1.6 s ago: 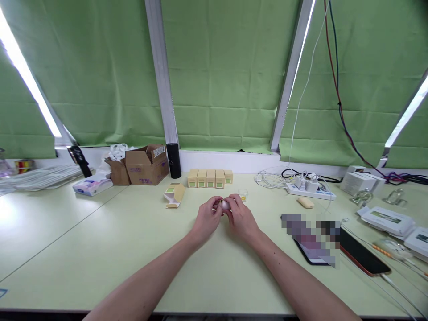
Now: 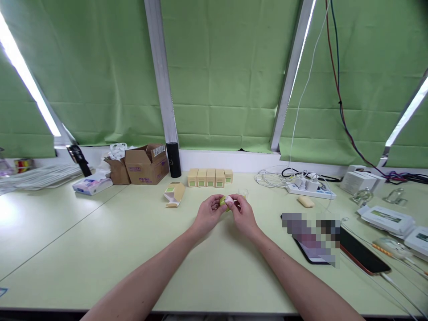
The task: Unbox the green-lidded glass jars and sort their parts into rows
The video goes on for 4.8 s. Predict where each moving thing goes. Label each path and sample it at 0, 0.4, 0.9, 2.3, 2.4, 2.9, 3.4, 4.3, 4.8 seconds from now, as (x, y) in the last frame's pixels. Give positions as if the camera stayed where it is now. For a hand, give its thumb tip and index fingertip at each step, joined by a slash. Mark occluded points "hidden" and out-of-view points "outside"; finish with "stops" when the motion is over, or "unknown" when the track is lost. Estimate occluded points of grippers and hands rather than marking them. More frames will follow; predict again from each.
green jar shell: (223, 202) (223, 201) (221, 200) (215, 197) (215, 197) (214, 197) (214, 197) (220, 196) (226, 200)
pinkish-white jar insert: (229, 201) (230, 200) (244, 192) (240, 194) (241, 193) (233, 187) (227, 195) hidden hidden
left hand: (230, 205)/(225, 199) (230, 205)/(225, 199) (224, 201)/(218, 195) (218, 197)/(212, 192) (218, 197)/(212, 192) (217, 197)/(212, 192) (217, 199)/(211, 193) (217, 194)/(215, 197) (224, 199)/(223, 204)
right hand: (228, 201)/(227, 200) (228, 201)/(227, 200) (250, 189)/(245, 192) (236, 199)/(243, 188) (238, 197)/(244, 188) (236, 192)/(229, 183) (233, 199)/(227, 197) (223, 209)/(222, 193) (226, 207)/(227, 195)

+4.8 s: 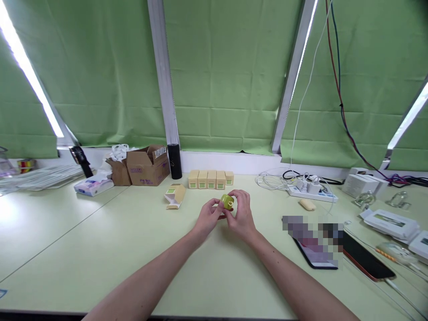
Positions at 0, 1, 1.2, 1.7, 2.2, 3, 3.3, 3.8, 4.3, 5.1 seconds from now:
tiny yellow jar part: (230, 204) (221, 202) (221, 203) (220, 203) hidden hidden hidden hidden hidden hidden
left hand: (225, 201)/(224, 206) (221, 204)/(224, 201) (222, 204)/(223, 202) (219, 204)/(221, 203) (221, 205)/(221, 205) (222, 206)/(222, 208) (222, 205)/(222, 206) (224, 210)/(222, 196) (223, 211)/(226, 197) (224, 211)/(226, 199)

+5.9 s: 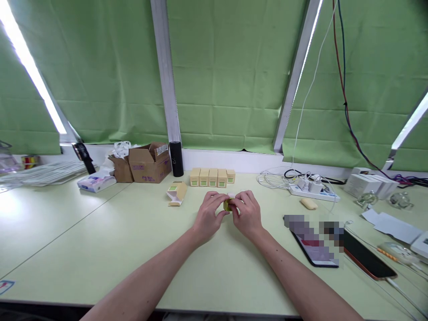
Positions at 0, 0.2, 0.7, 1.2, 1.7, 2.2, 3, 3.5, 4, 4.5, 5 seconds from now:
green jar shell: (227, 205) (228, 204) (228, 203) (228, 203) (225, 202) (212, 191) (204, 186) (210, 186) (205, 185) (201, 187) (201, 192)
tiny yellow jar part: hidden hidden hidden hidden (226, 202) (227, 198) hidden hidden (217, 196) stops
left hand: (226, 209)/(231, 198) (226, 209)/(231, 197) (226, 208)/(230, 196) (226, 207)/(229, 195) (223, 206)/(227, 195) (212, 196)/(210, 185) (205, 188)/(204, 187) (209, 187)/(212, 193) (205, 185)/(205, 190) (194, 191)/(198, 195) (194, 196)/(198, 199)
right hand: (234, 203)/(229, 205) (234, 202)/(230, 206) (234, 202)/(231, 207) (233, 202)/(231, 208) (232, 202)/(230, 208) (232, 199)/(229, 202) (220, 195)/(218, 197) (220, 222)/(218, 223) (219, 226)/(214, 221) stops

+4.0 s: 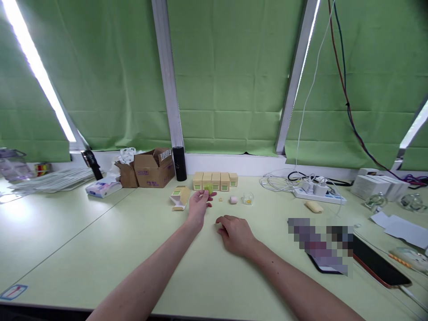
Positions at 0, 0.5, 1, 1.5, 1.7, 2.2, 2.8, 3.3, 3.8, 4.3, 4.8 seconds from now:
small tan carton with green label: (233, 180) (233, 180) (233, 180) (233, 180) (233, 180) (233, 180) (233, 180) (237, 181) (240, 181) (241, 175) (223, 198)
left hand: (208, 189)/(208, 194) (198, 195)/(201, 199) (198, 200)/(201, 203) (199, 199)/(201, 200) (199, 199)/(204, 198) (223, 191)/(226, 186) (231, 185)/(232, 173) (232, 186)/(236, 177) (236, 186)/(236, 177) (240, 176)/(238, 169) (220, 199)/(219, 191)
right hand: (222, 230)/(217, 226) (222, 231)/(217, 226) (222, 231)/(217, 227) (221, 231)/(217, 227) (222, 231)/(217, 227) (222, 232)/(217, 226) (221, 232)/(218, 227) (221, 232)/(219, 228) (221, 232)/(220, 230) (223, 231)/(219, 225) (233, 217)/(229, 217)

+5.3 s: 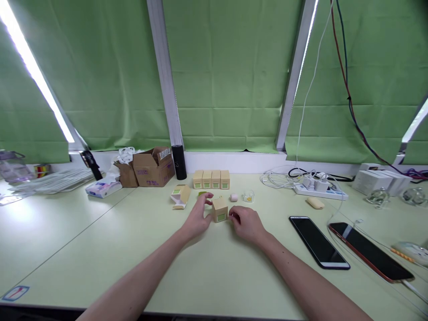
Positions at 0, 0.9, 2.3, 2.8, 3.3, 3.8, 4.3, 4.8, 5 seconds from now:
left hand: (211, 215)/(214, 198) (218, 217)/(213, 202) (218, 213)/(224, 210) (218, 214)/(222, 209) (220, 215)/(223, 210) (223, 219)/(219, 207) (222, 219)/(221, 209) (222, 218)/(221, 198) (222, 218)/(220, 197)
right hand: (234, 218)/(230, 220) (235, 212)/(230, 204) (228, 218)/(225, 200) (230, 216)/(228, 202) (227, 215)/(227, 201) (236, 203)/(235, 194) (246, 209)/(232, 197) (241, 208)/(230, 200) (238, 209)/(228, 202)

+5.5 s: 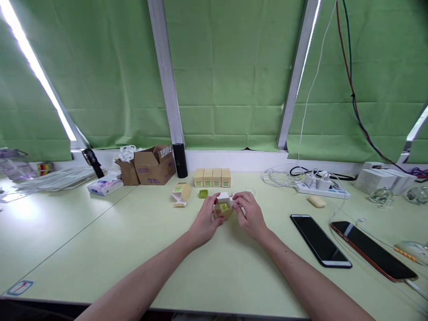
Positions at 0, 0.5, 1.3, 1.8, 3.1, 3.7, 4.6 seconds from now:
small tan carton with green label: (224, 207) (224, 207) (225, 209) (221, 204) (217, 197) (215, 197) (228, 199)
green jar with clear cover: (225, 207) (224, 207) (228, 209) (233, 204) (239, 209) (238, 211) (238, 213)
left hand: (221, 217)/(221, 195) (222, 217)/(221, 195) (219, 217)/(228, 197) (216, 213)/(223, 192) (211, 196)/(209, 190) (210, 197)/(213, 192) (219, 206)/(219, 190)
right hand: (236, 204)/(232, 209) (232, 216)/(227, 207) (232, 207)/(232, 211) (237, 196)/(238, 201) (240, 202)/(240, 206) (238, 202)/(236, 199) (234, 199)/(233, 197)

